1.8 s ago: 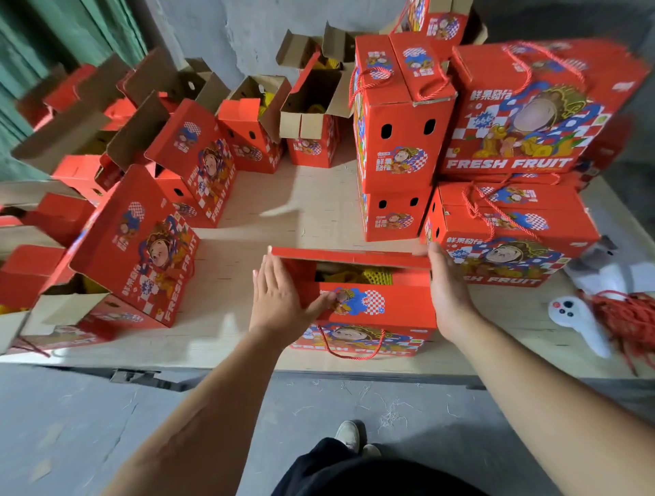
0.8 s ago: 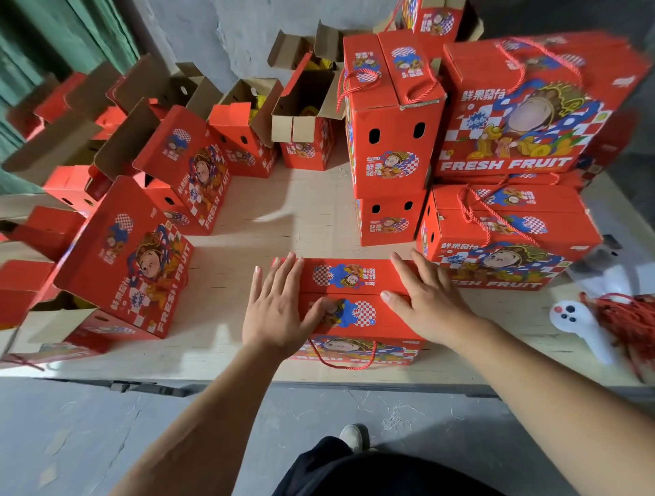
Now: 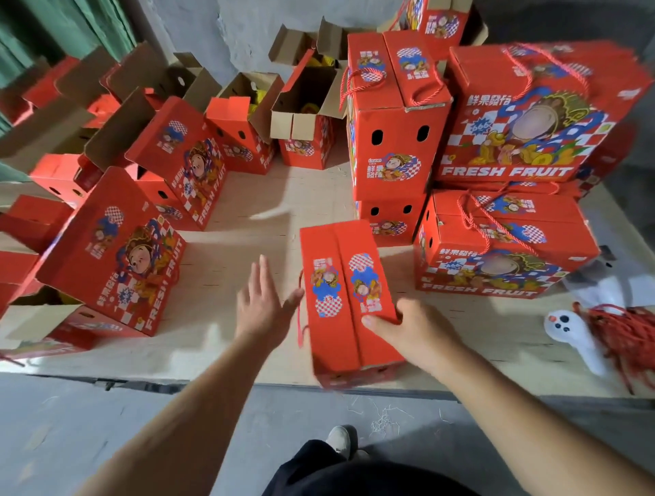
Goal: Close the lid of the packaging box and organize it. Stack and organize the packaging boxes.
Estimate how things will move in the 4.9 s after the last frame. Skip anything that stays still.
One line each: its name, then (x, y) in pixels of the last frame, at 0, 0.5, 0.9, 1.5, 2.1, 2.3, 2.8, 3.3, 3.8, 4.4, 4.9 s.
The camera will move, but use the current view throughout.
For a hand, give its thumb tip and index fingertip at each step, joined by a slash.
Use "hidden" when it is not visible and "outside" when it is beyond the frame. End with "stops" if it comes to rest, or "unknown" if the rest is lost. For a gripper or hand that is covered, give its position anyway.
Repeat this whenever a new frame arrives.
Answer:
red fresh fruit gift box: (348, 303) (346, 306) (348, 301) (345, 314) (311, 236) (325, 237) (356, 254) (458, 241) (544, 156) (468, 172) (468, 172)
left hand: (303, 288)/(262, 259) (295, 264)/(289, 254) (304, 303)/(320, 322) (293, 218)/(303, 253) (214, 185)/(211, 166) (226, 199)/(223, 185) (250, 191)/(260, 187) (394, 227)/(364, 161) (545, 154)/(471, 107) outside outside
right hand: (363, 317)/(388, 325) (351, 296)/(343, 297) (323, 333)/(326, 310) (290, 240)/(279, 248) (223, 66)/(246, 109) (275, 72)/(282, 98) (325, 48)/(318, 89) outside/(536, 16) outside (650, 161)/outside outside

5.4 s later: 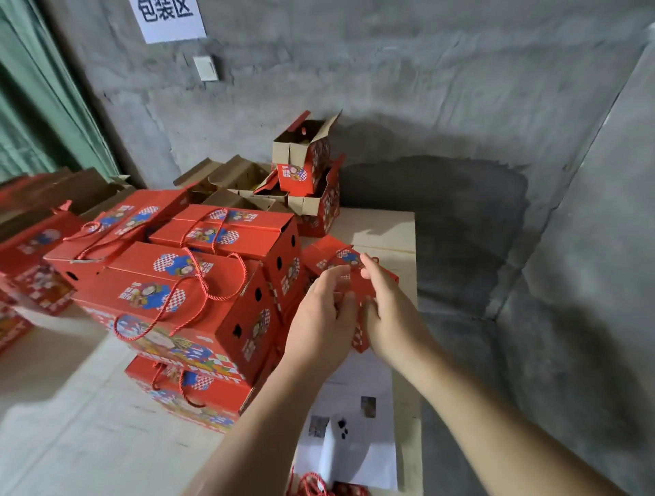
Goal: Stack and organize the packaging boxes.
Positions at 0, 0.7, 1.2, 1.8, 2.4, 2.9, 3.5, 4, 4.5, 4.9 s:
red fresh fruit gift box: (302, 155) (302, 155) (302, 155) (305, 149) (309, 157) (328, 161) (325, 167) (352, 189) (392, 214) (426, 229)
left hand: (347, 293)/(350, 265) (432, 242)/(433, 228) (379, 172)/(383, 163) (337, 152)/(336, 147) (321, 158)/(322, 149) (328, 156)/(314, 157) (332, 139)/(319, 154) (356, 177)/(351, 167) (409, 221)/(394, 203) (476, 254)/(449, 228)
right hand: (362, 293)/(360, 250) (437, 244)/(427, 224) (381, 172)/(373, 161) (319, 132)/(323, 149) (331, 143)/(327, 145) (357, 145)/(354, 149) (342, 156)/(340, 165) (387, 183)/(382, 183) (442, 200)/(438, 179) (508, 236)/(501, 231)

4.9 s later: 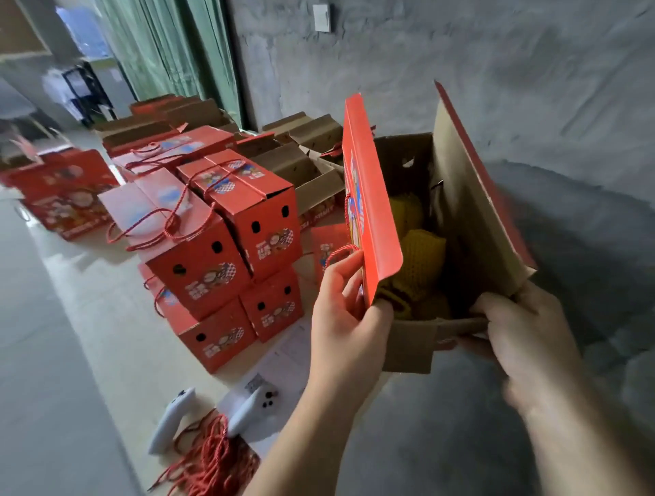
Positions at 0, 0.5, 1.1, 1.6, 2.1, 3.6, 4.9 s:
red fresh fruit gift box: (422, 251) outside outside outside (4, 243) (33, 230) (20, 227)
left hand: (388, 299)/(374, 256) outside/(172, 438) outside outside (36, 269)/(34, 245) (49, 230)/(109, 219) (57, 218)/(82, 238)
right hand: (472, 298)/(453, 287) (292, 494)/(279, 488) outside (26, 355)/(17, 374) (108, 269)/(102, 269) (79, 279)/(106, 275) (58, 259)/(89, 270)

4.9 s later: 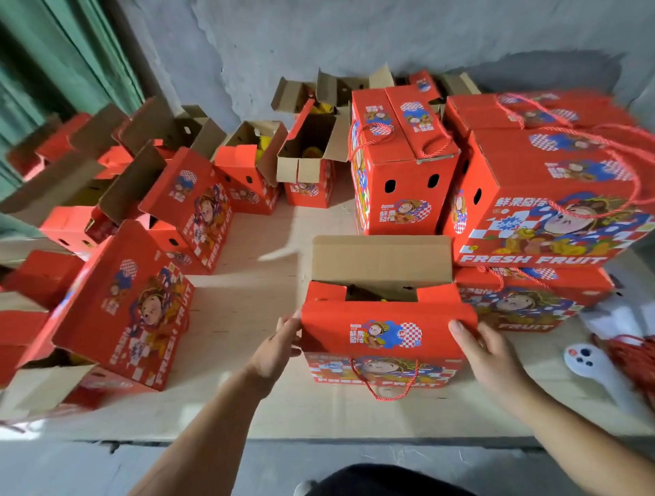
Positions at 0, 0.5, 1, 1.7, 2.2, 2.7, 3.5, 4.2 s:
left hand: (306, 311)/(322, 322) (357, 366)/(340, 304) (359, 359)/(340, 302) (343, 326)/(304, 312) (349, 302)/(333, 278) (348, 310)/(335, 277) (345, 315)/(331, 279) (354, 372)/(340, 312)
right hand: (454, 324)/(442, 322) (428, 331)/(434, 298) (416, 253)/(450, 237) (409, 308)/(413, 275) (406, 304)/(408, 278) (403, 310)/(400, 273) (401, 312)/(404, 276) (390, 299)/(391, 279)

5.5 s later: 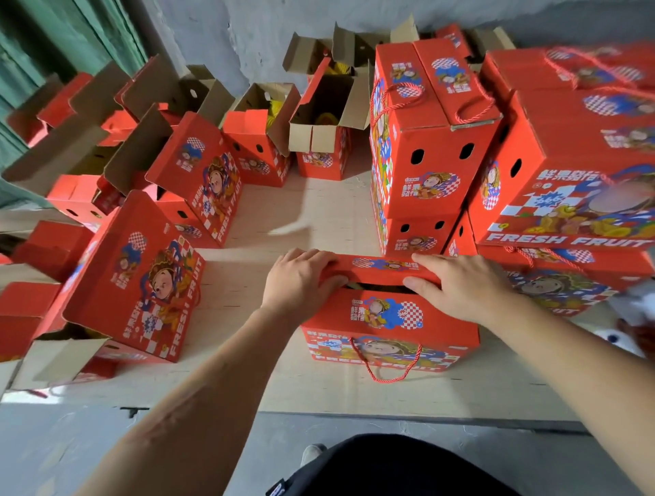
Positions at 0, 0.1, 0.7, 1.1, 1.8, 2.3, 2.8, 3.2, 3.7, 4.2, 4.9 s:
left hand: (344, 275)/(333, 258) (344, 270)/(330, 252) (398, 323)/(371, 289) (387, 327)/(382, 303) (357, 291)/(350, 253) (364, 291)/(353, 252) (365, 294)/(350, 256) (363, 293)/(348, 259) (365, 293)/(345, 256) (369, 272)/(346, 261) (361, 276)/(349, 263)
right hand: (408, 279)/(413, 252) (410, 267)/(413, 254) (408, 261)/(409, 258) (406, 291)/(409, 254) (407, 294)/(411, 252) (412, 290)/(410, 251) (372, 350)/(384, 308) (376, 358)/(393, 302) (383, 355)/(394, 297) (405, 287)/(403, 294) (397, 334)/(421, 288)

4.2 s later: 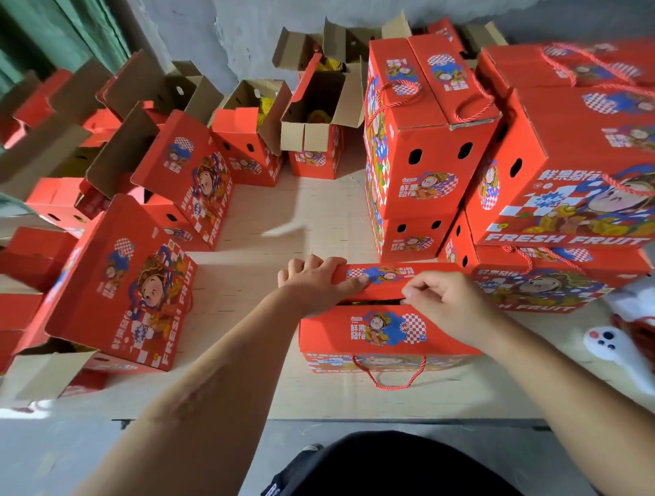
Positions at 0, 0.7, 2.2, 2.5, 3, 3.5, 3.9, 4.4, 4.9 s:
red fresh fruit gift box: (387, 319) (386, 318) (376, 312) (379, 313) (380, 315) (366, 319) (359, 325) (351, 316) (381, 307)
left hand: (368, 276)/(343, 263) (359, 280)/(347, 266) (329, 299)/(297, 272) (331, 295)/(354, 311) (335, 268)/(327, 252) (308, 259)/(307, 240) (252, 278)/(261, 274) (323, 306)/(323, 300) (255, 270)/(258, 263)
right hand: (405, 291)/(403, 298) (398, 339)/(420, 290) (391, 322)/(413, 313) (382, 321)/(391, 310) (360, 328)/(350, 305) (328, 307)/(335, 282) (312, 295)/(311, 290) (379, 120)/(381, 158) (363, 125)/(385, 171)

